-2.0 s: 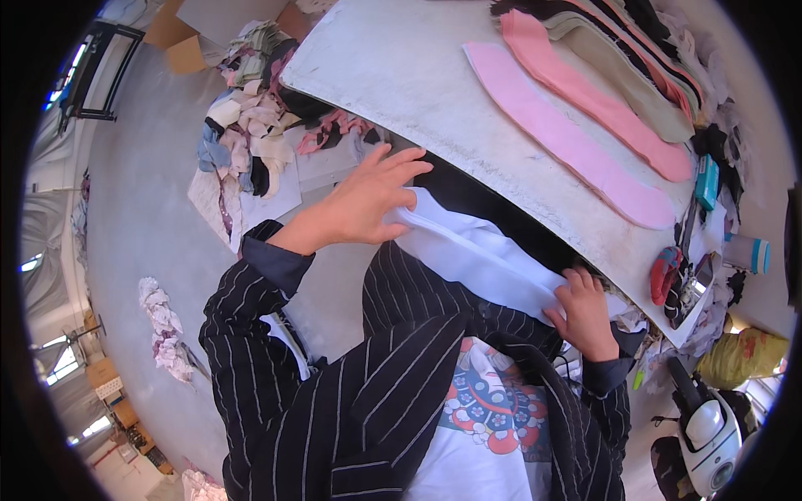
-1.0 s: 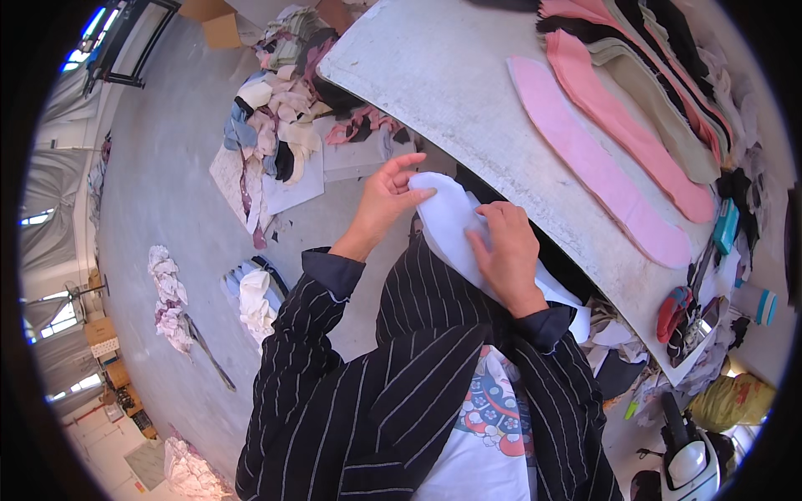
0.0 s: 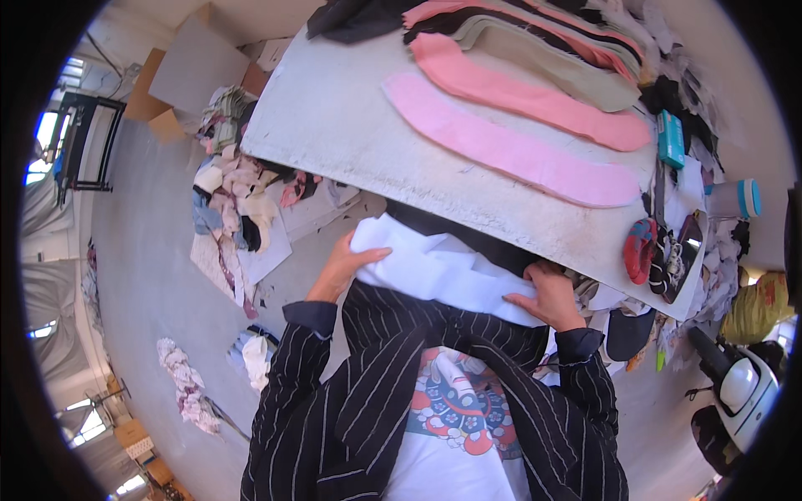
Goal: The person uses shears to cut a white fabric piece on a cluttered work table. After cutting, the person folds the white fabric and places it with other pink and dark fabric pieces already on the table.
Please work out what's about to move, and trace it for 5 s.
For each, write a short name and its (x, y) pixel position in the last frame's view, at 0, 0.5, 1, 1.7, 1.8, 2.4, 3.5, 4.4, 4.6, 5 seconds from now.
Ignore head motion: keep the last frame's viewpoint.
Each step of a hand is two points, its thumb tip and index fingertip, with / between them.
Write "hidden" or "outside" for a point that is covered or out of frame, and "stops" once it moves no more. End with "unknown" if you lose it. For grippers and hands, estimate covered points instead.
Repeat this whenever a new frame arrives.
stack of white fabric strips: (441, 273) (409, 220) stops
stack of green, black and pink fabric strips: (551, 50) (551, 50) (551, 50) (551, 50) (551, 50) (521, 43) (516, 36) (515, 44) (529, 42) (534, 39)
left hand: (386, 252)/(381, 231) (354, 210)/(350, 189) (428, 120)/(440, 96) (464, 89)/(465, 47) (471, 81)/(473, 37) (426, 34)/(443, 17) (411, 23)/outside (452, 63)/(479, 26) (429, 33)/(453, 15) (426, 29)/(446, 11)
right hand: (509, 298)/(529, 280) (473, 273)/(476, 265) (492, 128)/(493, 122) (501, 118)/(489, 90) (510, 107)/(502, 77) (593, 111)/(598, 77) (588, 89)/(585, 39) (595, 94)/(592, 39) (609, 90)/(612, 41) (626, 106)/(629, 53)

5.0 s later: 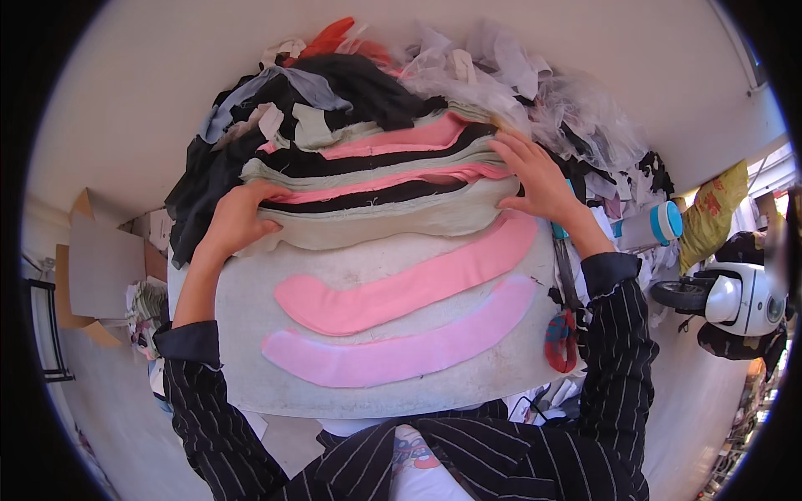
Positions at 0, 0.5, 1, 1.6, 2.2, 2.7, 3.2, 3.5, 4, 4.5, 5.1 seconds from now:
stack of green, black and pink fabric strips: (382, 192) (377, 195) (376, 190) (375, 193) (370, 176) (365, 164) stops
stack of pink fabric strips: (411, 288) (411, 288) (411, 288) (411, 288) (411, 288) (411, 288) (411, 288) (411, 288) (402, 293) (397, 298) (386, 310)
left hand: (273, 229)/(283, 193) (278, 225)/(290, 189) (272, 218)/(289, 183) (287, 233)/(319, 182) (268, 218)/(299, 171) (317, 191)/(315, 150) (326, 313)/(330, 274) (313, 333)/(312, 291) (296, 294)/(273, 276) (292, 291)/(280, 275) (266, 293)/(257, 277)
right hand: (504, 201)/(492, 142) (466, 223)/(458, 186) (448, 214)/(454, 180) (446, 213)/(435, 159) (441, 209)/(432, 155) (444, 185)/(421, 145) (441, 279)/(415, 244) (475, 293)/(462, 254) (450, 345)/(445, 329) (452, 346)/(452, 336) (317, 286)/(320, 281)

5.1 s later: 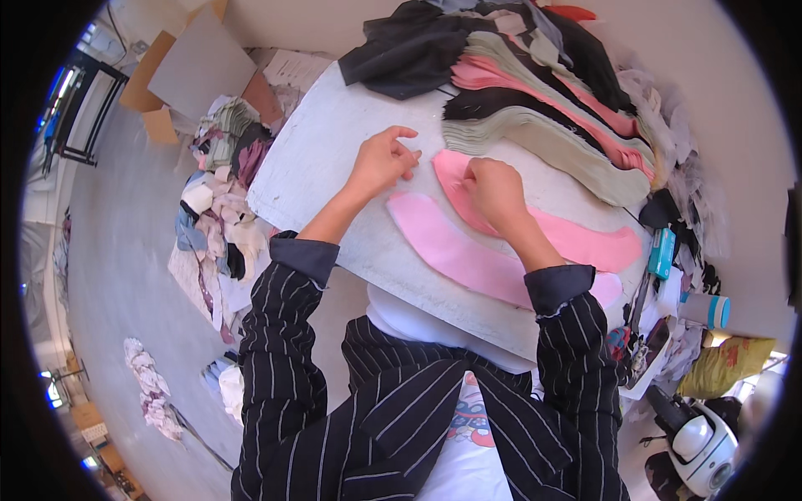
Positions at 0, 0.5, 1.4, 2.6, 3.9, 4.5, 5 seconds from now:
single pink fabric strip: (539, 227) (512, 218) (529, 207) (477, 270) (498, 282) (513, 288) (519, 288)
left hand: (419, 156)/(413, 140) (396, 155)/(395, 151) (481, 159)/(482, 159) (401, 202)/(393, 204) (467, 266)/(473, 215) (503, 321)/(527, 275) (496, 321)/(528, 279)
right hand: (468, 181)/(471, 180) (483, 176)/(481, 174) (566, 228)/(563, 204) (544, 298)/(550, 279) (567, 294)/(578, 274) (603, 305)/(613, 287) (608, 296)/(622, 277)

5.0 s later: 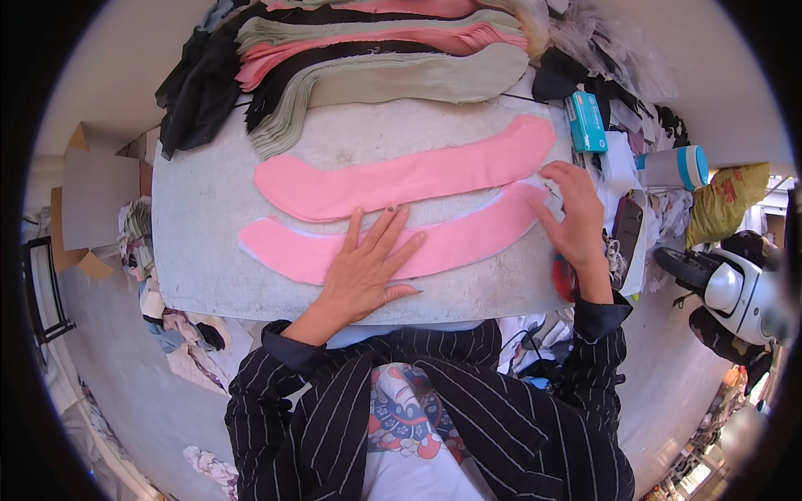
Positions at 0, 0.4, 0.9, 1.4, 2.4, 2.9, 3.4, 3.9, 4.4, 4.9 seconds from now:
stack of white fabric strips: (395, 329) (395, 329) (395, 329) (348, 316) (374, 328) stops
single pink fabric strip: (420, 248) (392, 242) stops
single sheer white fabric strip: hidden hidden hidden hidden (365, 324) (350, 334) (370, 297) (375, 262) (369, 261) (385, 273)
left hand: (413, 294)/(422, 235) (419, 306)/(429, 245) (332, 268)/(312, 220) (288, 333)/(290, 326) (318, 341)/(348, 339) (294, 348)/(295, 338) (259, 281)/(265, 284) (262, 226)/(261, 231) (251, 230)/(245, 228) (311, 242)/(305, 204)
right hand: (533, 206)/(540, 178) (516, 252)/(514, 225) (445, 295)/(439, 293) (359, 327)/(357, 319) (367, 352)/(364, 350) (353, 371)/(331, 328) (418, 318)/(404, 279) (430, 286)/(424, 250) (426, 281)/(423, 248) (451, 284)/(444, 248)

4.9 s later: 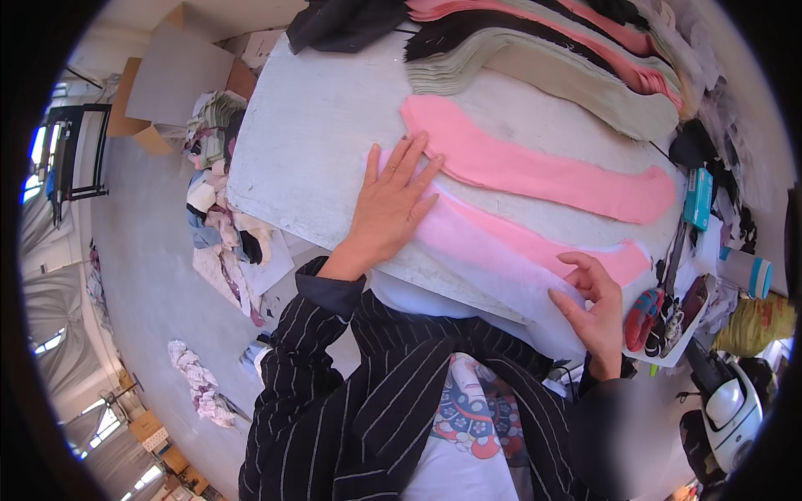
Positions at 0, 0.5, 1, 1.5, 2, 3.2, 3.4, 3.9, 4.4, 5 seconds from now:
stack of pink fabric strips: (533, 173) (533, 173) (533, 173) (533, 173) (533, 173) (533, 173) (533, 173) (525, 169) (523, 169) (551, 170)
single sheer white fabric strip: (482, 256) (490, 247) (517, 259) (508, 252) (507, 252) (501, 240) stops
left hand: (432, 197)/(439, 156) (419, 185)/(428, 146) (499, 269)/(523, 223) (491, 271)/(517, 222) unknown
right hand: (552, 293)/(561, 257) (560, 260)/(575, 231) (587, 285)/(599, 254) (617, 269)/(639, 244) (638, 264)/(660, 247) (458, 117)/(459, 113) (464, 113)/(461, 109) (478, 112)/(479, 99) (504, 152)/(516, 128) (649, 188)/(655, 171)

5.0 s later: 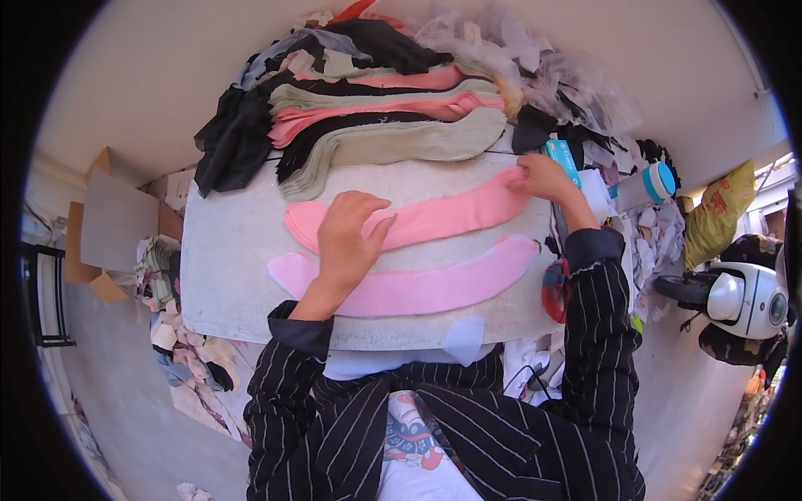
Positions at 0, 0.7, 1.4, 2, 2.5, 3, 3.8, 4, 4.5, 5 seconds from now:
stack of pink fabric strips: (426, 219) (306, 157) (380, 204) (402, 227) (407, 224) (405, 225) (405, 226) (395, 229) (376, 234) (379, 237)
left hand: (392, 222)/(385, 203) (265, 91)/(320, 77) (266, 178)/(267, 162) (294, 225)/(285, 202) (301, 237)/(313, 215) (283, 247)/(292, 231) (297, 247)/(305, 234) (265, 248)/(270, 240) (260, 259)/(266, 246) (283, 280)/(278, 259)
right hand: (513, 186)/(515, 170) (356, 186)/(324, 130) (501, 212)/(495, 197) (511, 201)/(507, 186) (528, 172)/(527, 161) (514, 197)/(506, 183) (506, 212)/(497, 198) (505, 201)/(499, 191) (340, 210)/(339, 208) (356, 234)/(358, 226)

